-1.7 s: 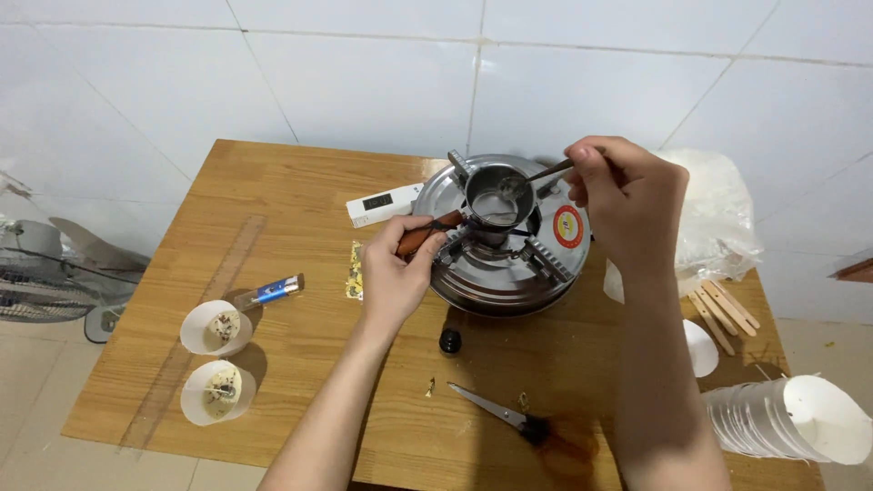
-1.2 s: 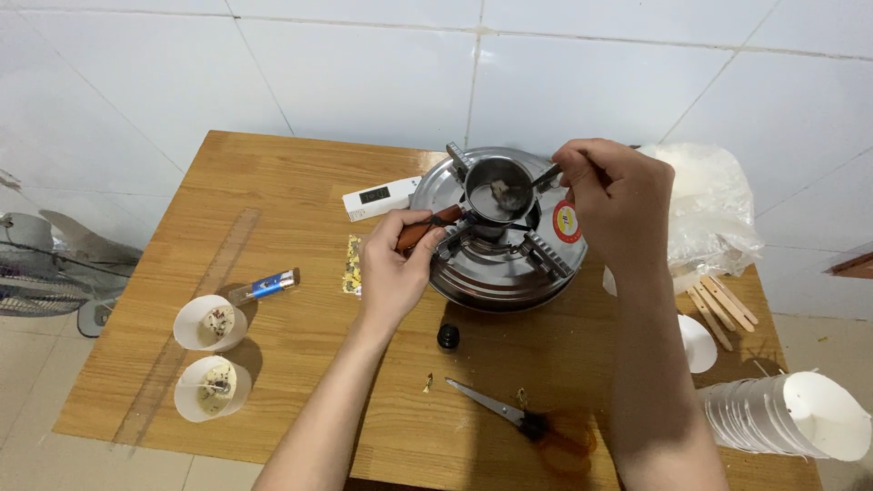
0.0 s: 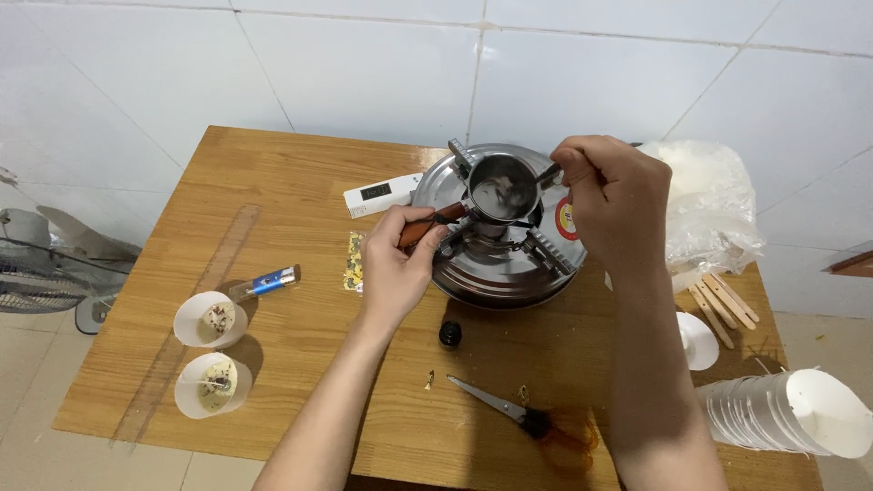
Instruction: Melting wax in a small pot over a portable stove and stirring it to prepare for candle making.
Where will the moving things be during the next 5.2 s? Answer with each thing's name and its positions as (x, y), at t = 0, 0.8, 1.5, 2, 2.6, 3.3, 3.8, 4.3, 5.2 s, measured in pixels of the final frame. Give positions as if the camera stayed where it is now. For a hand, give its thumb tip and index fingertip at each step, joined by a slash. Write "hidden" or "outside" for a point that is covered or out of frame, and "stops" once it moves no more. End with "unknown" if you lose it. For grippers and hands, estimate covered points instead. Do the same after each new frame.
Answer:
small steel pot with wooden handle: (496, 191) (498, 193) (498, 192) (497, 191) (496, 189) (487, 166) (484, 173) (483, 166) (489, 176)
long metal spoon: (551, 172) (551, 164) (548, 162) (551, 172) (546, 180) (555, 145) (542, 170) (549, 149) (535, 164)
left hand: (443, 228)/(431, 212) (446, 229)/(434, 213) (444, 229)/(432, 214) (442, 228)/(430, 212) (441, 227)/(429, 211) (431, 218)/(416, 203) (429, 214)/(404, 202) (418, 216)/(395, 207) (426, 214)/(401, 205)
right hand: (564, 139)/(554, 160) (569, 138)/(553, 154) (565, 141)/(551, 154) (569, 141)/(554, 158) (561, 149)/(548, 169) (580, 136)/(567, 138) (563, 157)/(553, 161) (573, 141)/(559, 150) (556, 155)/(542, 168)

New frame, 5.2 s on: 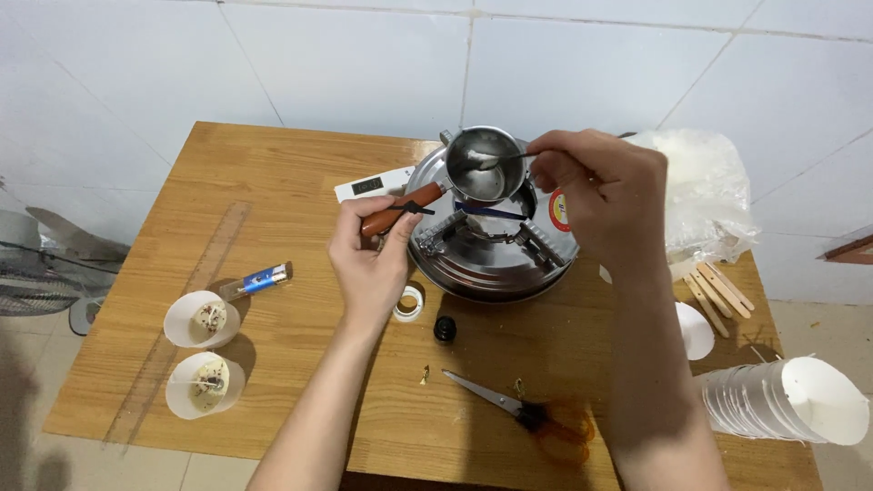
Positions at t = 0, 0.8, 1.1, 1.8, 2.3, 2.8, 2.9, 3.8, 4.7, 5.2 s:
long metal spoon: (527, 154) (537, 165) (550, 152) (555, 153) (542, 167) (546, 140) (539, 144) (535, 157) (539, 165) (549, 144)
right hand: (548, 144)/(534, 158) (554, 146)/(541, 161) (578, 127)/(562, 148) (586, 126)/(566, 143) (566, 139)/(550, 155) (574, 128)/(555, 138) (566, 133)/(545, 144) (562, 145)/(545, 157) (563, 136)/(551, 161) (577, 123)/(563, 150)

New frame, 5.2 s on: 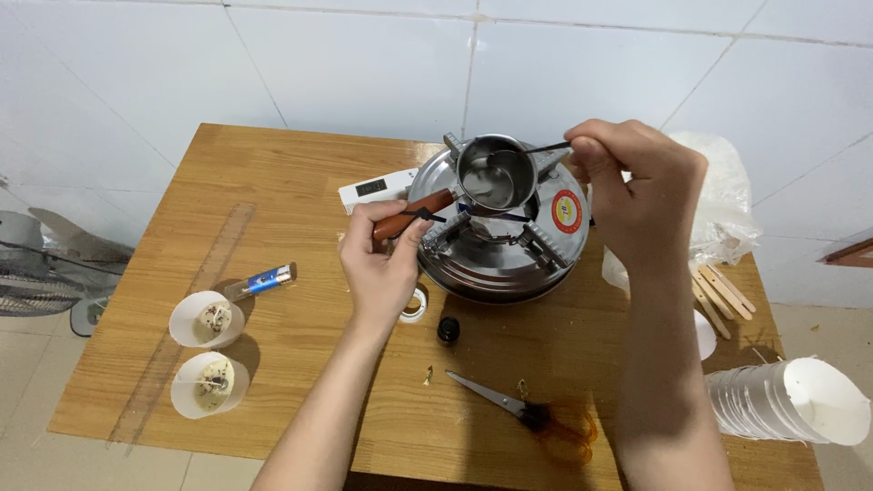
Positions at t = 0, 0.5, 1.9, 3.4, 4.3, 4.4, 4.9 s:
long metal spoon: (552, 147) (556, 166) (546, 151) (551, 159) (562, 146) (560, 161) (561, 141)
right hand: (580, 127)/(566, 153) (584, 132)/(570, 161) (576, 131)/(560, 153) (588, 136)/(571, 151) (599, 129)/(580, 145) (593, 134)/(576, 155) (596, 127)/(575, 142)

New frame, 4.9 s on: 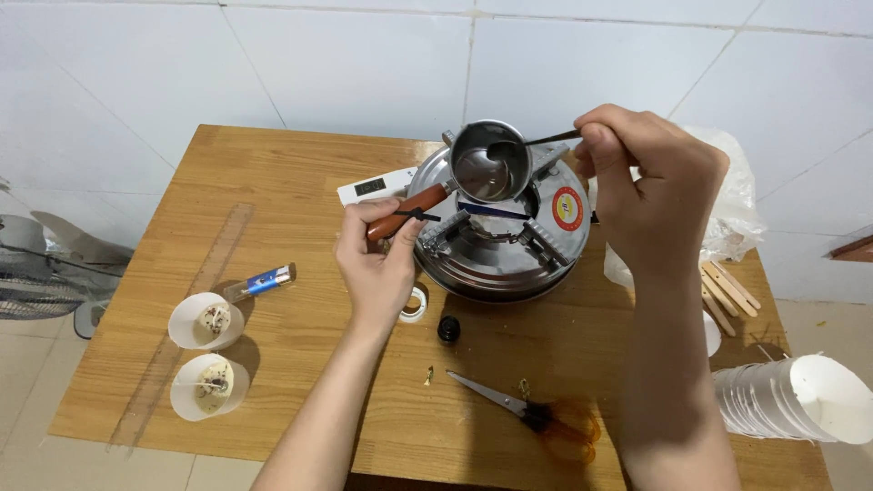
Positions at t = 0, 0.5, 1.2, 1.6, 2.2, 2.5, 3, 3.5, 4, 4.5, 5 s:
long metal spoon: (559, 136) (551, 135) (547, 161) (547, 134) (562, 131) (541, 146) (552, 132) (558, 141) (541, 161) (526, 145) (542, 137)
left hand: (417, 215)/(396, 210) (419, 216)/(397, 209) (418, 216)/(394, 210) (419, 218)/(396, 210) (419, 218)/(396, 211) (420, 218)/(398, 212) (424, 220)/(402, 212) (426, 214)/(399, 205) (414, 208)/(383, 203) (416, 202)/(387, 194) (417, 204)/(385, 194)
right hand: (595, 121)/(574, 137) (590, 124)/(568, 137) (583, 140)/(562, 157) (581, 130)/(557, 138) (606, 121)/(579, 129) (575, 132)/(554, 147) (586, 126)/(559, 133) (593, 109)/(571, 130) (570, 131)/(554, 159) (557, 129)/(536, 151) (565, 123)/(550, 142)

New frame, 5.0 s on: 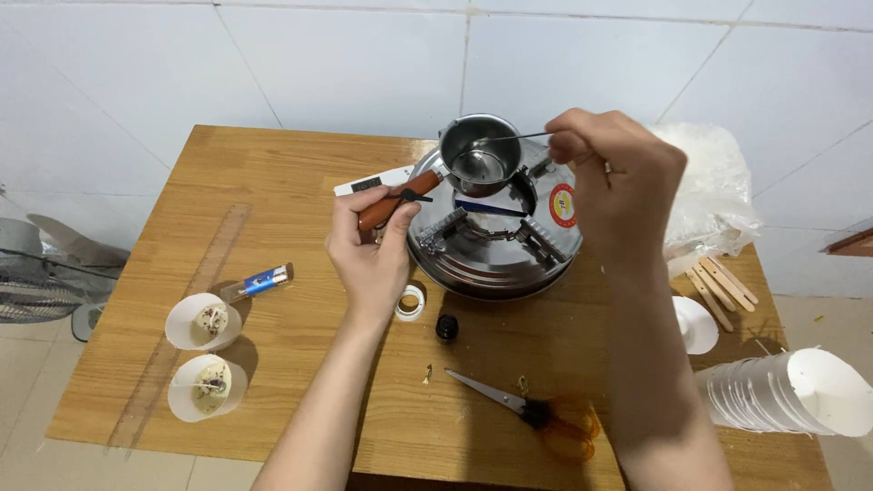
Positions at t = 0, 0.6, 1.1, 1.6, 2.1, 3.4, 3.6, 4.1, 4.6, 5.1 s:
long metal spoon: (537, 134) (554, 138) (553, 157) (536, 140) (565, 137) (540, 163) (548, 147) (551, 160) (528, 161) (546, 135)
right hand: (560, 119)/(545, 139) (593, 116)/(572, 150) (610, 142)/(581, 175) (573, 128)/(552, 143) (612, 114)/(592, 138) (566, 139)/(549, 162) (575, 126)/(558, 147) (584, 128)/(566, 152) (548, 140)/(538, 154) (577, 119)/(555, 133)

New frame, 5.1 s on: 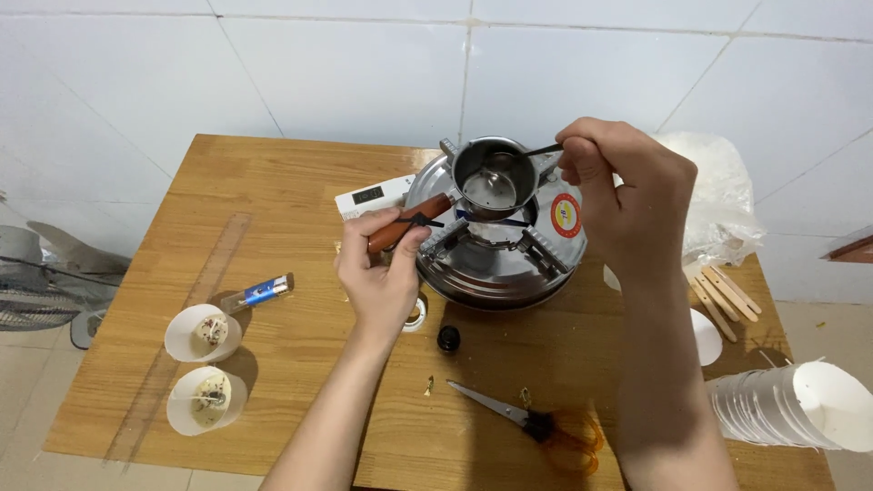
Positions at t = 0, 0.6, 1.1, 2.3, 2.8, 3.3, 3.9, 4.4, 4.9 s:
long metal spoon: (548, 149) (557, 171) (535, 170) (566, 166) (540, 158) (566, 155) (550, 168) (550, 149) (556, 168)
right hand: (580, 134)/(558, 147) (585, 143)/(568, 164) (567, 149)/(550, 165) (602, 132)/(586, 162) (570, 138)/(549, 160) (605, 125)/(581, 150) (583, 136)/(562, 162) (587, 128)/(560, 147) (598, 135)/(574, 159)

